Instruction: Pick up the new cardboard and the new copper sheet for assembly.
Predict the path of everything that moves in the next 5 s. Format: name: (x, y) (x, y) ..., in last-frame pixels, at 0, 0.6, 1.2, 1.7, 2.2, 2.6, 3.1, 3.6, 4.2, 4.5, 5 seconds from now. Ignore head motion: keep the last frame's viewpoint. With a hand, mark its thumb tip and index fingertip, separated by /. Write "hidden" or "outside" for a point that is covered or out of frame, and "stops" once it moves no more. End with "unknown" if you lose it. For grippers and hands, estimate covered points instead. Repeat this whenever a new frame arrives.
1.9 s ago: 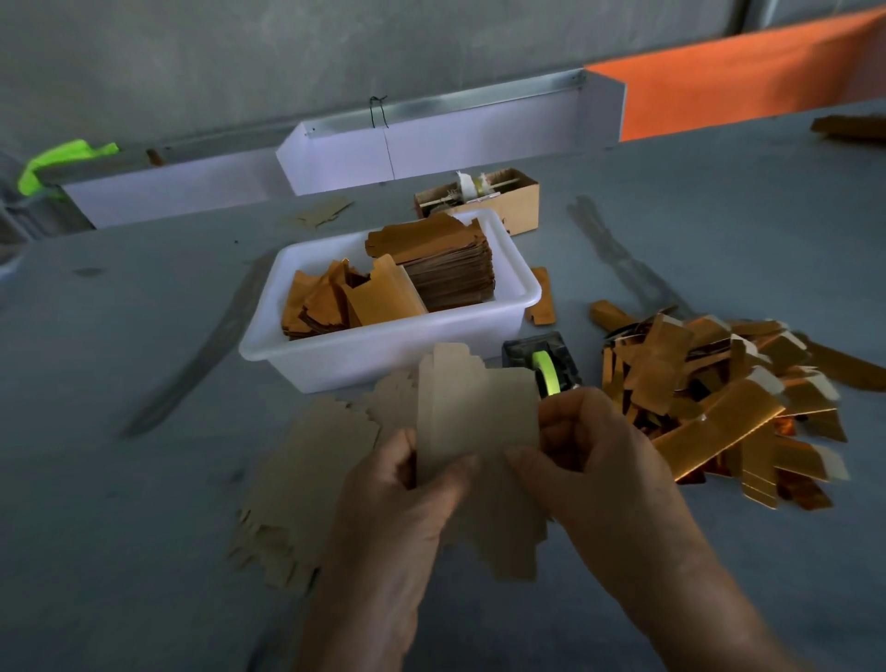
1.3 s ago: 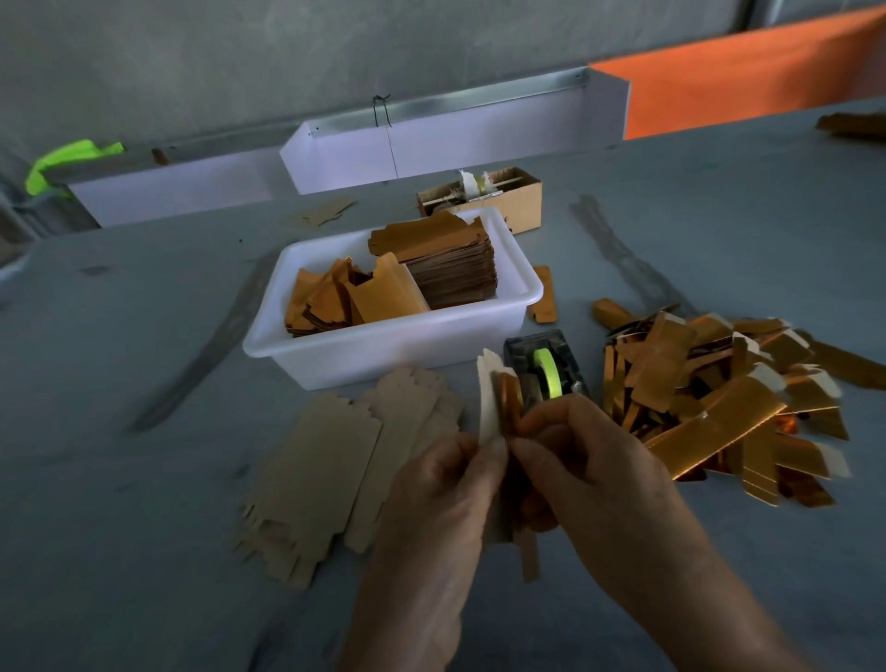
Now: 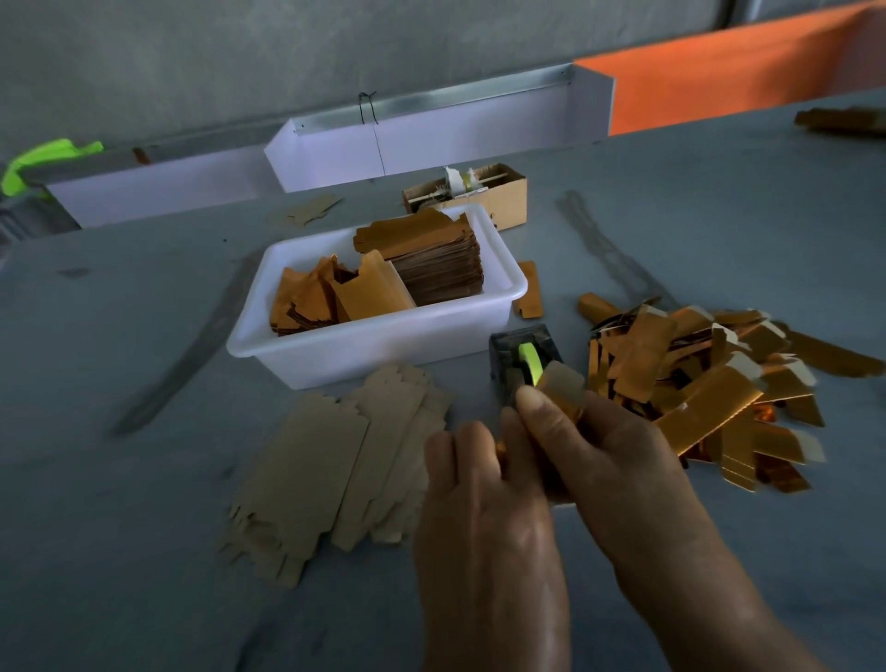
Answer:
copper-faced cardboard box blank: (551, 423) (519, 466) (538, 466) (538, 461) (556, 446) (553, 446) (557, 468) (563, 475) (546, 447) (560, 455) (629, 369)
left hand: (521, 527)/(533, 450) (510, 456)/(519, 467) (523, 447)/(537, 455) (523, 445)/(534, 455) (548, 425)/(551, 437) (546, 427)/(549, 436) (567, 445)/(571, 442) (561, 456)/(576, 454) (525, 431)/(542, 445) (537, 429)/(557, 447) (386, 448)/(360, 425)
right hand: (523, 402)/(520, 443) (569, 386)/(557, 411) (548, 424)/(557, 450) (568, 424)/(569, 437) (564, 461)/(573, 480) (594, 444)/(594, 453) (566, 445)/(539, 428) (556, 439)/(582, 411) (522, 436)/(595, 397) (545, 443)/(558, 420) (637, 346)/(636, 361)

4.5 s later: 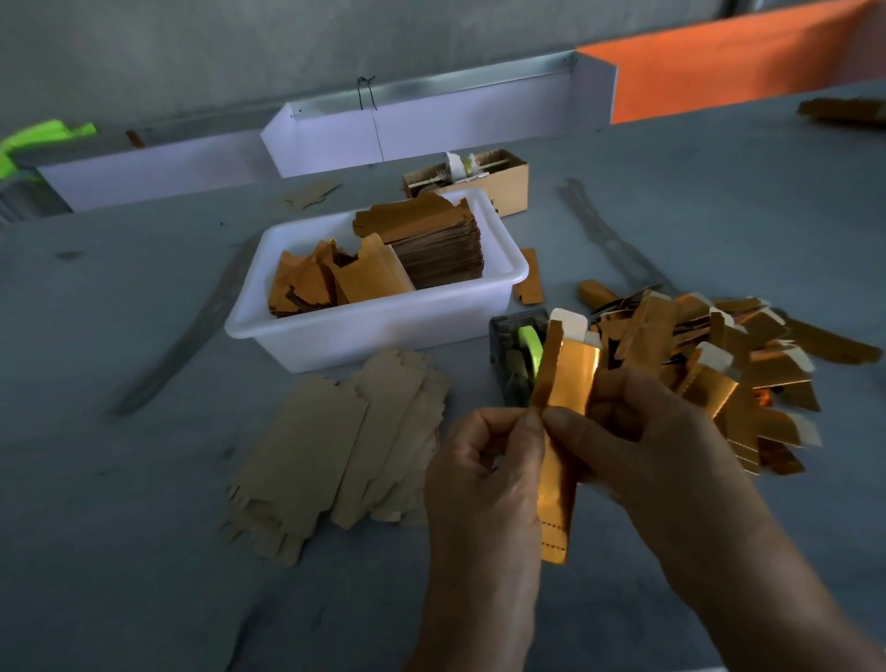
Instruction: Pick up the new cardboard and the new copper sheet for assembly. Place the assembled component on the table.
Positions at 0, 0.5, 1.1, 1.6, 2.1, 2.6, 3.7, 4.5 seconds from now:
copper-faced cardboard box blank: (562, 432) (631, 350) (687, 318) hidden hidden hidden hidden hidden
copper-faced cardboard box blank: (302, 453) (302, 453) (350, 411) (428, 353) (491, 425) (487, 399) (556, 403) (585, 433)
pile of folded copper boxes: (713, 369) (713, 369) (751, 322) (760, 331) stops
left hand: (539, 408)/(558, 426) (386, 428)/(360, 406) (369, 450)/(340, 426) (458, 399)/(415, 359) (517, 447)/(492, 397) (517, 406)/(500, 402) (535, 474)/(531, 432) (576, 428)/(562, 433)
right hand: (547, 419)/(561, 398) (639, 328)/(638, 342) (701, 311)/(702, 307) (568, 348)/(557, 327) (516, 411)/(518, 377) (516, 406)/(514, 417) (532, 412)/(522, 399) (560, 373)/(547, 403)

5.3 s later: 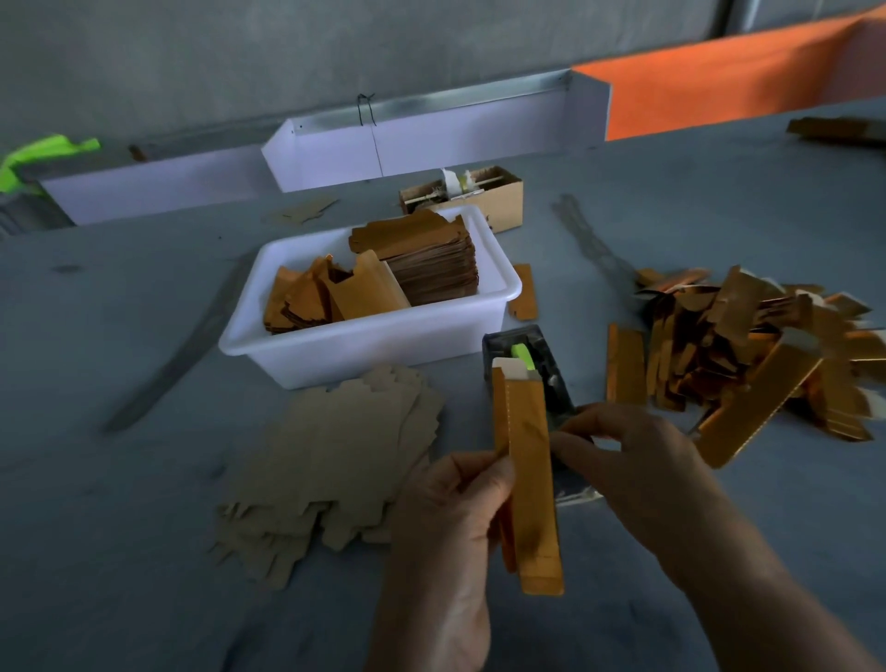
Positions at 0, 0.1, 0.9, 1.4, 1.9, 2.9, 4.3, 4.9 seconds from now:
copper-faced cardboard box blank: (527, 474) (531, 472) (564, 443) (551, 446) (556, 475) (537, 447) (690, 361) (690, 361)
copper-faced cardboard box blank: (347, 449) (347, 449) (347, 449) (347, 449) (347, 449) (347, 449) (476, 401) (481, 453)
left hand: (513, 454)/(532, 466) (517, 451)/(535, 468) (551, 424)/(551, 440) (538, 423)/(548, 434) (557, 439)/(569, 449) (525, 435)/(535, 447) (486, 457)/(474, 428) (500, 463)/(482, 436)
right hand: (546, 427)/(552, 447) (545, 428)/(548, 443) (549, 464)/(561, 480) (609, 437)/(609, 437) (559, 462)/(563, 405) (552, 453)/(568, 428) (460, 424)/(443, 452) (507, 470)/(478, 470)

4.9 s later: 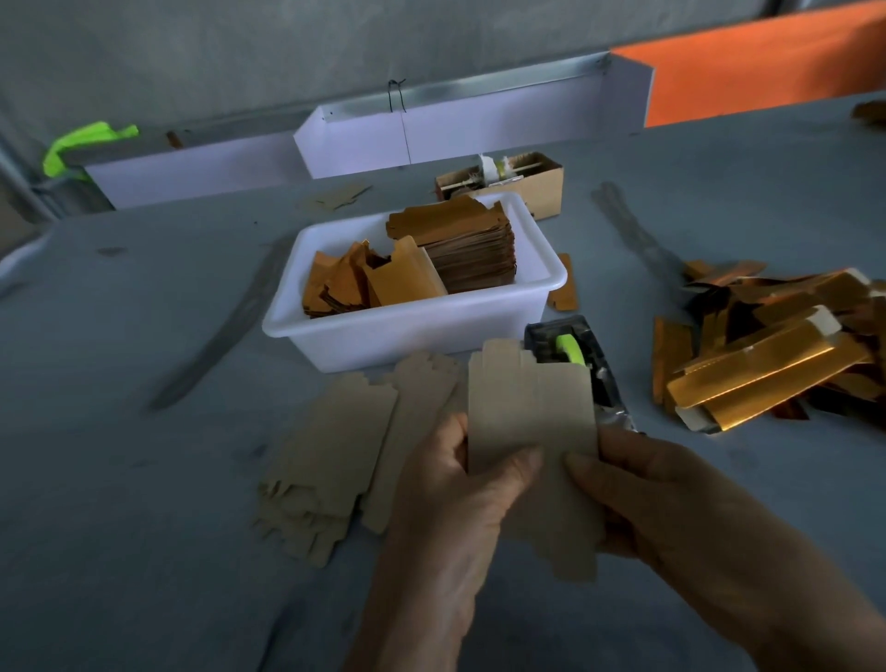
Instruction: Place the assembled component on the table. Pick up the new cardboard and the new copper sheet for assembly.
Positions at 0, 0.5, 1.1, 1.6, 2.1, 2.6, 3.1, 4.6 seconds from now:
copper-faced cardboard box blank: (533, 443) (519, 429) (563, 469) (572, 443) (609, 410) (593, 462) (568, 468) (611, 457)
left hand: (553, 455)/(532, 426) (536, 452)/(529, 423) (580, 454)/(582, 449) (548, 431)/(560, 424) (581, 506)/(574, 462) (563, 442)/(581, 461) (544, 445)/(561, 462) (590, 437)/(607, 450)
right hand: (559, 462)/(529, 461) (529, 458)/(553, 444) (590, 431)/(589, 409) (557, 406)/(550, 408) (567, 402)/(574, 418) (590, 386)/(575, 411) (625, 420)/(624, 431) (610, 483)/(616, 490)

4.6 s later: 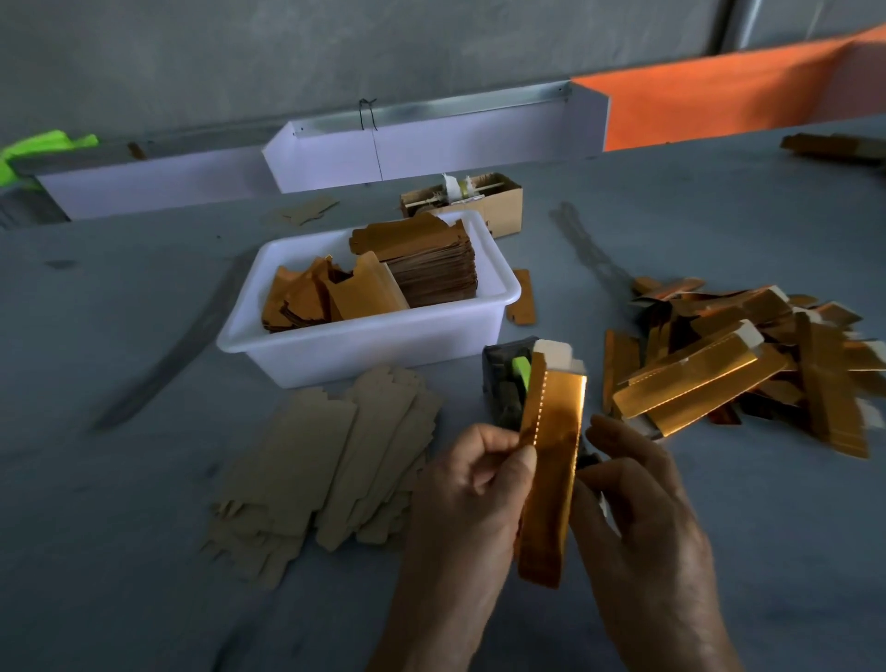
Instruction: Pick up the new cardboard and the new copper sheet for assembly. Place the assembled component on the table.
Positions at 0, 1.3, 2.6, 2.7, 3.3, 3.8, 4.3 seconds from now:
copper-faced cardboard box blank: (551, 464) (553, 481) (530, 437) (574, 400) (601, 360) stops
copper-faced cardboard box blank: (292, 461) (292, 461) (292, 461) (292, 461) (309, 439) (423, 405) (466, 428)
left hand: (534, 445)/(548, 457) (559, 464)/(571, 473) (484, 423)/(481, 419) (417, 428)/(428, 435) (305, 487)/(305, 500) (406, 437)/(408, 443) (458, 419)/(404, 382)
right hand: (558, 490)/(562, 496) (551, 472)/(562, 440) (532, 419)/(511, 400) (572, 373)/(563, 363) (606, 382)/(603, 357) (470, 427)/(445, 428) (519, 440)/(483, 448)

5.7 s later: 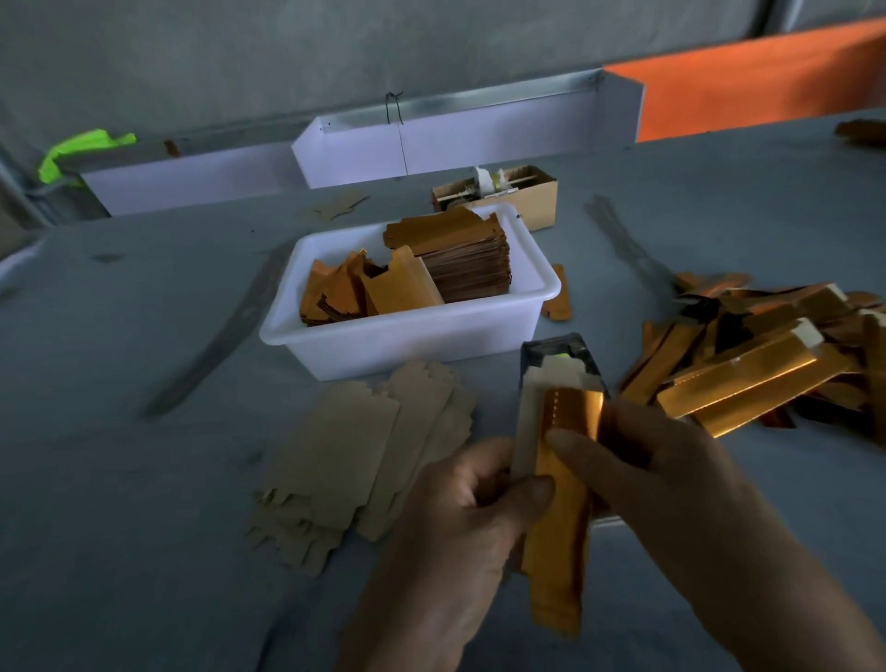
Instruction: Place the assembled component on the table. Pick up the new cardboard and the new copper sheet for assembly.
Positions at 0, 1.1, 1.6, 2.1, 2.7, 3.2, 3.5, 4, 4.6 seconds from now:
copper-faced cardboard box blank: (558, 485) (599, 446) (559, 470) (585, 480) (589, 488) (564, 472) (613, 470) (612, 468) (608, 505)
left hand: (564, 475)/(579, 461) (585, 450)/(604, 420) (544, 455)/(553, 470) (566, 470)/(585, 475) (571, 477)/(599, 493) (556, 468)/(566, 479) (596, 458)/(607, 468) (600, 457)/(606, 465) (602, 486)/(622, 482)
right hand: (565, 446)/(552, 450) (566, 404)/(570, 423) (616, 381)/(595, 393) (590, 445)/(598, 458) (610, 434)/(595, 456) (610, 479)/(619, 496) (599, 490)/(602, 483) (635, 476)/(634, 481) (628, 500)/(571, 477)

